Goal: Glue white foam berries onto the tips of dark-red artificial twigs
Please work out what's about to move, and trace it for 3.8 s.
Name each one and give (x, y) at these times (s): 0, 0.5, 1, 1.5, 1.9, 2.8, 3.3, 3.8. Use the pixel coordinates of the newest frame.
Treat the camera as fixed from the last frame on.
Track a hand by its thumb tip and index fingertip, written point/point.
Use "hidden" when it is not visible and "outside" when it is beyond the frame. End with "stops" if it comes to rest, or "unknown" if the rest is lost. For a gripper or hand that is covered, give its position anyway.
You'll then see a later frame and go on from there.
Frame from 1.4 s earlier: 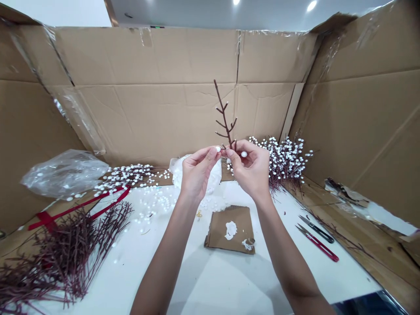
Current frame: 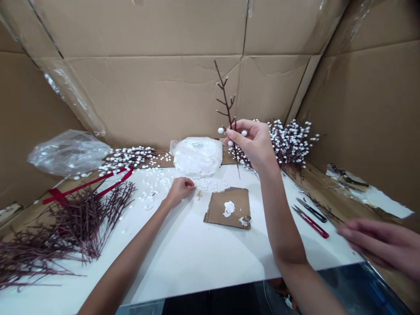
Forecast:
dark-red artificial twig: (230, 118) (186, 124) (90, 112) (128, 124) (135, 123) (142, 140) (133, 134) (151, 130)
white foam berry: (220, 130) (179, 145) (87, 161) (117, 154) (126, 153) (133, 160) (123, 152) (144, 151)
white foam berry: hidden hidden hidden (113, 132) (123, 139) (142, 149) (135, 139) (149, 142)
left hand: (196, 188)/(195, 189) (197, 177)/(196, 178) (151, 131)/(154, 132) (109, 133)/(121, 134) (118, 138)/(128, 139) (140, 150)/(146, 149) (132, 140)/(138, 139) (149, 142)/(151, 143)
right hand: (225, 131)/(226, 135) (184, 141)/(191, 149) (88, 154)/(112, 166) (127, 152)/(131, 160) (131, 152)/(137, 156) (135, 156)/(153, 170) (128, 150)/(143, 153) (147, 144)/(154, 152)

